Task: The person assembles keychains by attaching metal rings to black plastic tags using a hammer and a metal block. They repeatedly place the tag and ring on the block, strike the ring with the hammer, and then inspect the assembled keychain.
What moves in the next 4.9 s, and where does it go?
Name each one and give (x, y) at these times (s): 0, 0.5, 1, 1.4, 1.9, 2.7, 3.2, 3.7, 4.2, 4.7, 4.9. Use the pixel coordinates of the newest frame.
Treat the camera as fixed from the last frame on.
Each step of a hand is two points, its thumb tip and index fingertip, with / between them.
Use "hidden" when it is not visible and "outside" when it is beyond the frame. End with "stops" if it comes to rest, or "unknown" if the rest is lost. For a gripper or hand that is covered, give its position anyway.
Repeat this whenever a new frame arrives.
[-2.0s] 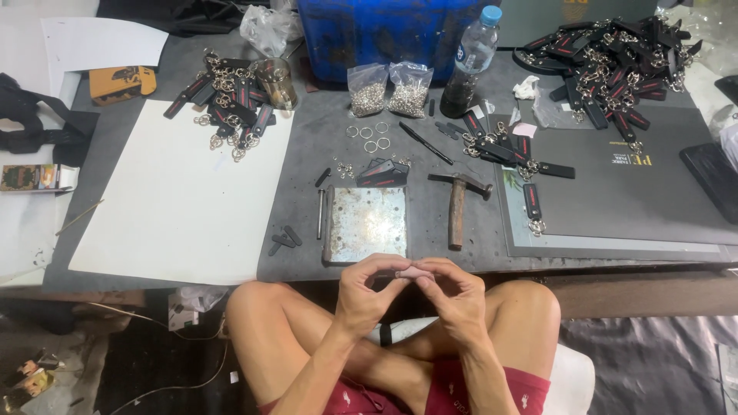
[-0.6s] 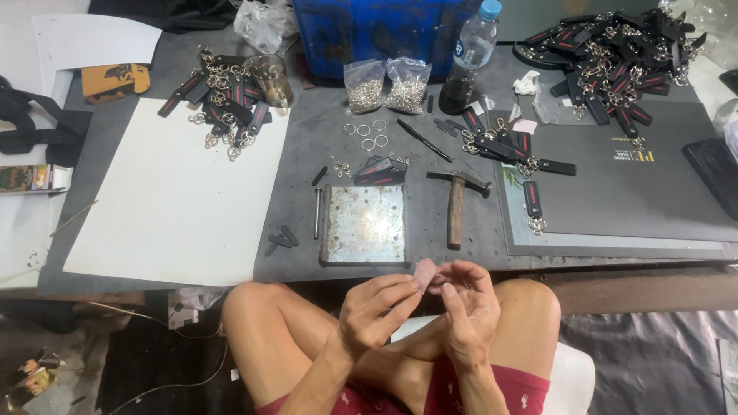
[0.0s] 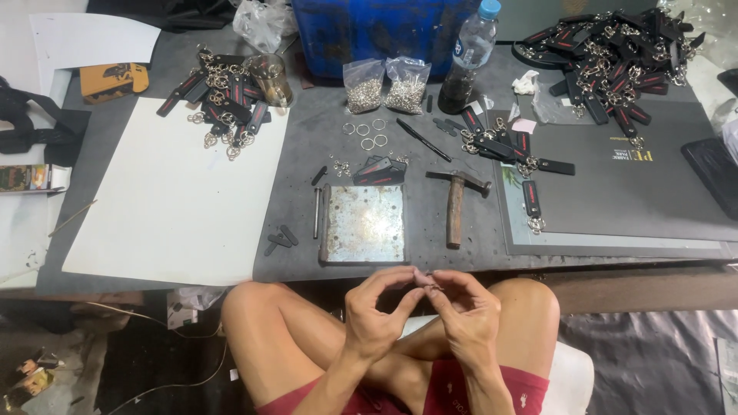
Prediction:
small pink cloth: (423, 279) (423, 283) (427, 284) (445, 281) (522, 235) (507, 205) (492, 225) (479, 231) stops
clear plastic bottle with blue cap: (470, 58) (470, 58) (470, 58) (470, 58) (470, 58) (432, 198) (403, 235) (383, 225) (396, 233) (395, 224) (388, 219)
left hand: (421, 295)/(415, 276) (420, 297)/(421, 280) (421, 295)/(421, 278) (429, 288)/(437, 275) (482, 100)/(444, 65) (441, 225)/(452, 161) (422, 258)/(443, 195) (407, 245)/(416, 207) (414, 258)/(435, 200) (412, 253)/(444, 191) (409, 246)/(437, 186)
right hand: (428, 294)/(432, 276) (426, 297)/(428, 269) (434, 291)/(429, 274) (453, 286)/(446, 268) (532, 240)/(521, 226) (516, 212)/(516, 199) (497, 237)/(496, 220) (480, 243)/(476, 226) (492, 243)/(485, 226) stops

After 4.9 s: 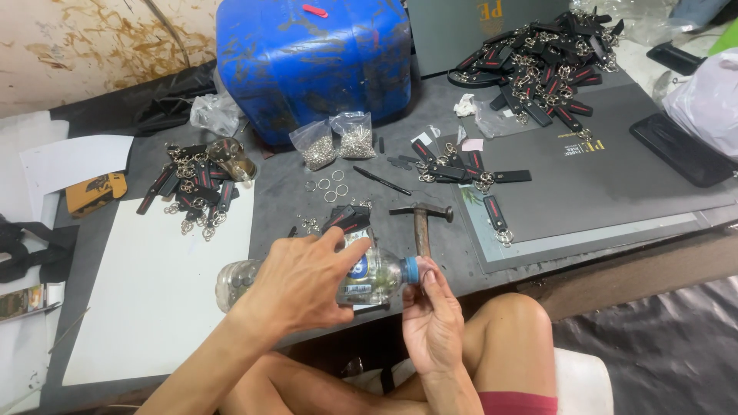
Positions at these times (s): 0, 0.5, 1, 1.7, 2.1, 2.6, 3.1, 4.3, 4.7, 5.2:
small pink cloth: (427, 269) (420, 270) (414, 276) (442, 265) (485, 264) (505, 279) (525, 275) (390, 246) (367, 244) (411, 231)
clear plastic bottle with blue cap: (318, 281) (301, 270) (304, 251) (383, 274) (363, 179) (386, 101) (392, 105) stops
black keychain tag with red stripe and metal ring: (497, 219) (497, 219) (497, 219) (497, 219) (497, 219) (497, 219) (497, 219) (338, 262) stops
left hand: (347, 302)/(359, 238) (330, 284)/(343, 248) (353, 252)/(344, 258) (385, 305)/(384, 239) (393, 194)/(359, 152) (404, 113)/(373, 86) (463, 179)/(452, 176) (340, 287)/(317, 263) (340, 288)/(320, 273) (339, 287)/(324, 278)
right hand: (433, 278)/(426, 259) (421, 281)/(413, 263) (416, 281)/(406, 263) (452, 273)/(440, 256) (495, 268)/(486, 255) (515, 285)/(510, 270) (531, 276)/(535, 269) (391, 249)/(395, 238) (364, 250)/(368, 236) (412, 235)/(413, 225)

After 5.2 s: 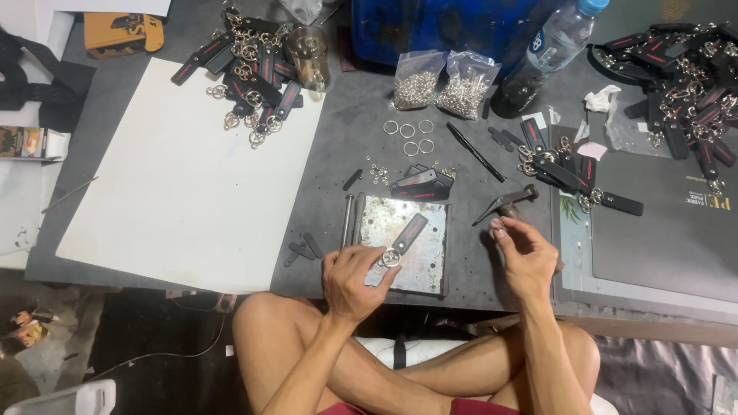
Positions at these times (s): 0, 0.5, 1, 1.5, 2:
small pink cloth: (497, 226) (420, 224) (400, 248) (399, 254) (418, 232)
right hand: (496, 231)/(502, 219) (419, 228)/(419, 222) (399, 252)/(399, 245) (396, 252)/(398, 242) (413, 240)/(416, 219)

